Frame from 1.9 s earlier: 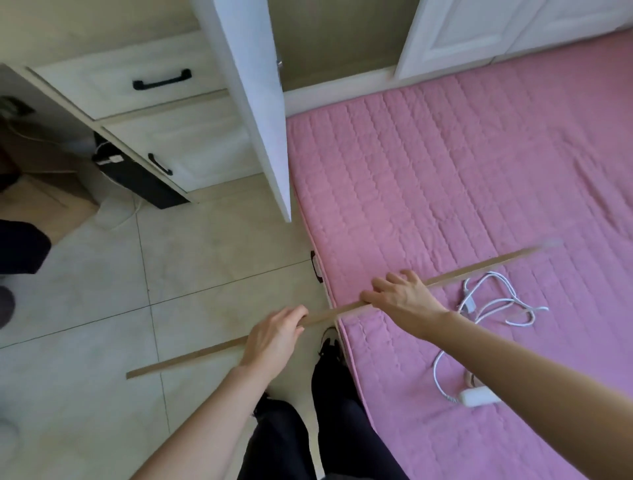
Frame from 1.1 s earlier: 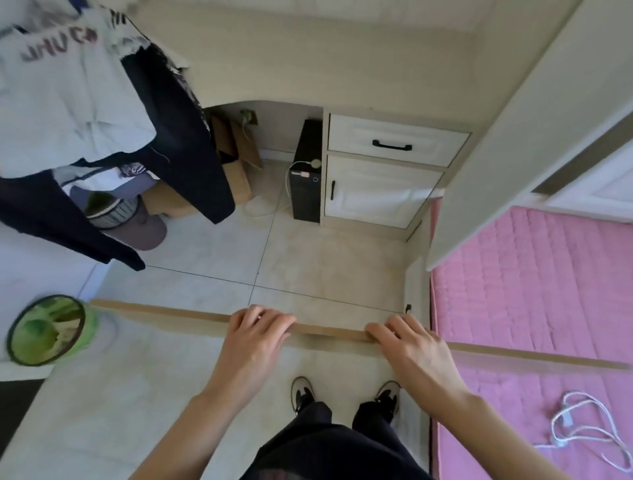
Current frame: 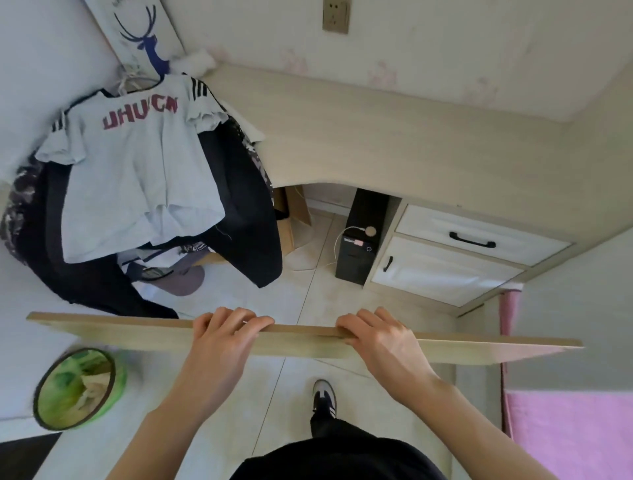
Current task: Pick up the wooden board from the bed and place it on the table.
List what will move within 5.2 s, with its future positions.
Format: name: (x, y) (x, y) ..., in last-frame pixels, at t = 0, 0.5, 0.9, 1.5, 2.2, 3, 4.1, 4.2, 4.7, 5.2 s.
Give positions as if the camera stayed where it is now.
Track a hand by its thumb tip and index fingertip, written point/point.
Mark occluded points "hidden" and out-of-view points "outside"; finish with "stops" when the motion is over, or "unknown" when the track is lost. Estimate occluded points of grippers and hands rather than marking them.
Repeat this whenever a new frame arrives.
long wooden board: (305, 339) (305, 223) (322, 158) (403, 112) (437, 104) (406, 133) (402, 151) (402, 151) (405, 147) (389, 137)
left hand: (245, 339)/(268, 323) (265, 206)/(282, 200) (295, 145)/(314, 133) (375, 85)/(388, 86) (399, 82)/(411, 80) (387, 110)/(389, 96) (367, 128)/(367, 127) (365, 136)/(365, 131) (368, 149)/(365, 139) (352, 138)/(350, 127)
right hand: (355, 344)/(342, 330) (349, 227)/(343, 213) (370, 153)/(366, 150) (438, 110)/(433, 100) (458, 93)/(450, 88) (426, 124)/(428, 101) (423, 141)/(428, 128) (427, 148)/(432, 136) (434, 152)/(438, 155) (413, 150)/(420, 138)

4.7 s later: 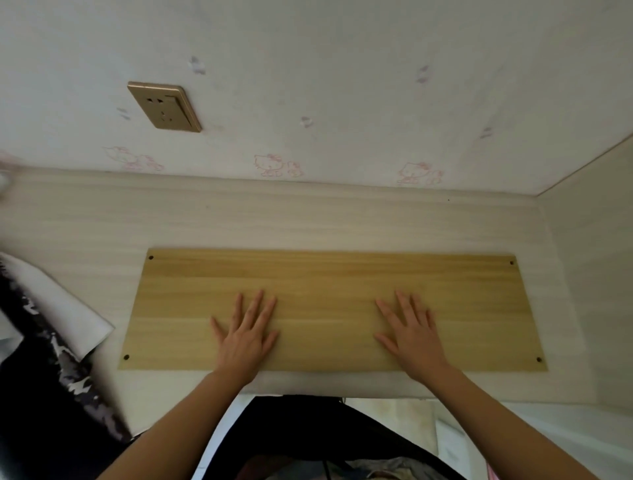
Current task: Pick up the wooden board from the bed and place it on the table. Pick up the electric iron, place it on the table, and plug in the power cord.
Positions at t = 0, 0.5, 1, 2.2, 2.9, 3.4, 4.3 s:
long wooden board: (332, 309) (306, 293) (296, 278) (292, 283) (292, 283) (292, 283) hidden
left hand: (278, 330)/(271, 297) (249, 310)/(246, 280) (243, 294)/(240, 264) (297, 336)/(290, 311) (315, 472)/(324, 456) outside outside
right hand: (376, 327)/(381, 300) (344, 314)/(352, 281) (336, 300)/(346, 270) (392, 346)/(397, 319) outside outside outside

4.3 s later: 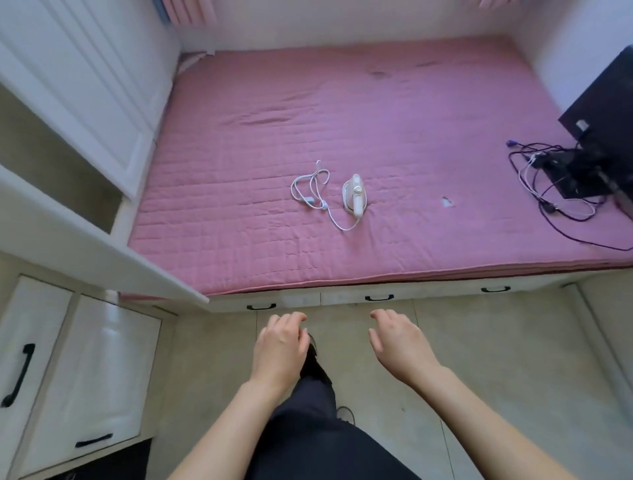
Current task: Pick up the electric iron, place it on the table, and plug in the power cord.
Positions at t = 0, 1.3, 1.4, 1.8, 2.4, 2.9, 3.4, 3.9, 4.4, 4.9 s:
white power cord with plug: (312, 192) (312, 192) (312, 192) (312, 192) (312, 192) (315, 190) (314, 197) (316, 193) (334, 197) (337, 204)
left hand: (303, 327)/(304, 318) (300, 201)/(302, 204) (300, 200)/(301, 202) (301, 199)/(302, 201) (295, 186)/(286, 185) (324, 183)/(299, 182) (314, 196)/(304, 195) (321, 181)/(318, 182) (339, 188)/(340, 191) (344, 201)/(345, 199)
right hand: (371, 326)/(373, 313) (363, 179)/(364, 183) (359, 180)/(360, 184) (342, 194)/(343, 199) (319, 201)/(329, 203) (321, 209)/(323, 209) (323, 212)/(315, 205) (332, 203)/(332, 197) (358, 196)/(361, 192) (353, 199)/(364, 201)

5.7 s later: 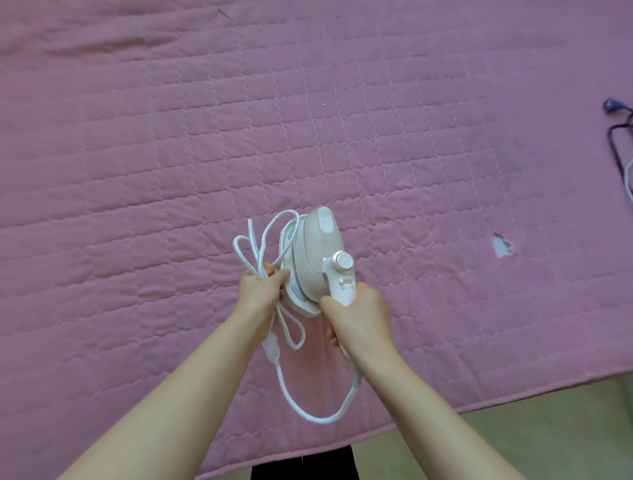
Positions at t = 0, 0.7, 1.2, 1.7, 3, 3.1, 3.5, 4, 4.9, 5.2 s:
small cream electric iron: (326, 255) (147, 386) hidden hidden hidden hidden hidden hidden hidden hidden
white oval iron rest plate: (295, 269) (95, 406) hidden hidden hidden hidden hidden hidden hidden hidden
white power cord with plug: (267, 282) outside hidden hidden hidden hidden hidden hidden hidden hidden
left hand: (286, 275)/(273, 279) (76, 379)/outside unknown
right hand: (329, 306)/(333, 310) outside unknown

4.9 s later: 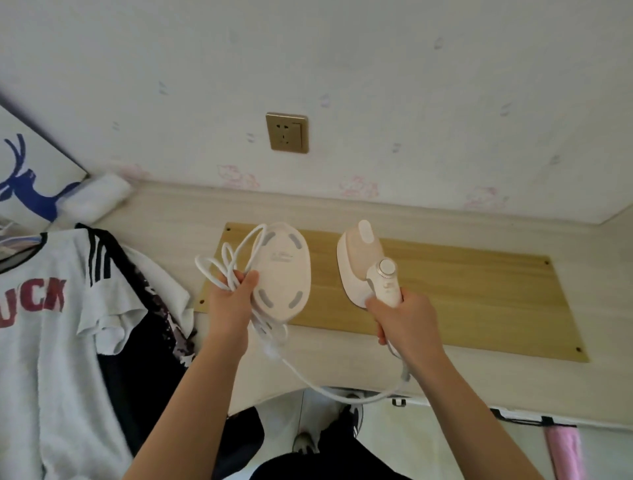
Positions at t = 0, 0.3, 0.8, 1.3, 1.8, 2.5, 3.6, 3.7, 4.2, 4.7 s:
small cream electric iron: (370, 266) (383, 235) (373, 219) (374, 221) (369, 226) (356, 228) (341, 236) stops
white oval iron rest plate: (281, 271) (293, 244) (306, 231) (327, 246) (335, 252) (334, 271) stops
white power cord with plug: (239, 287) (256, 259) (280, 253) (296, 261) (306, 265) (307, 271) (288, 262) (280, 258) (255, 233) (259, 226)
left hand: (255, 273)/(249, 282) (266, 247)/(264, 255) (292, 243)/(290, 244) (309, 260)/(308, 257) (320, 262)/(317, 262) (316, 258)/(320, 269) (296, 249)/(305, 252) (286, 240)/(296, 243) (253, 214)/(268, 208) (252, 208)/(268, 210)
right hand: (372, 302)/(377, 308) (382, 281)/(386, 284) (374, 270)/(378, 275) (378, 276)/(383, 282) (372, 278)/(377, 285) (356, 278)/(363, 283) (354, 265)/(378, 265) (355, 246)/(372, 236) (279, 252)/(288, 246) (296, 218)/(300, 233)

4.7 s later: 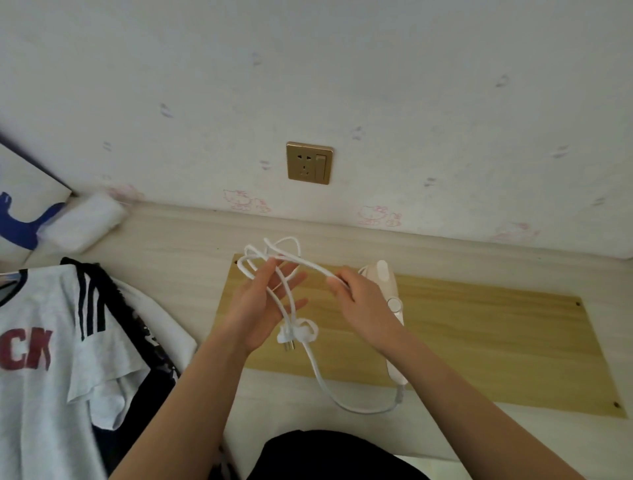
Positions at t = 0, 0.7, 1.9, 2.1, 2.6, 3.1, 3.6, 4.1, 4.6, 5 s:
white power cord with plug: (283, 282) (327, 263) (302, 295) (304, 299) (290, 299) (293, 300) (305, 300) (303, 296) (299, 289) (295, 288)
left hand: (274, 261)/(291, 258) (258, 257)/(273, 266) (289, 244)/(283, 226) (299, 272)/(302, 250) (285, 292)/(293, 288) (287, 211)/(304, 210) (269, 198)/(269, 193) (300, 193)/(297, 188) (297, 191)/(295, 175) (297, 188)/(296, 173)
right hand: (328, 275)/(332, 293) (347, 275)/(357, 283) (329, 241)/(316, 261) (330, 231)/(304, 257) (330, 214)/(325, 216) (297, 226)/(271, 231) (313, 257)/(304, 255) (305, 205)/(309, 199) (304, 189)/(311, 181) (303, 186)/(310, 177)

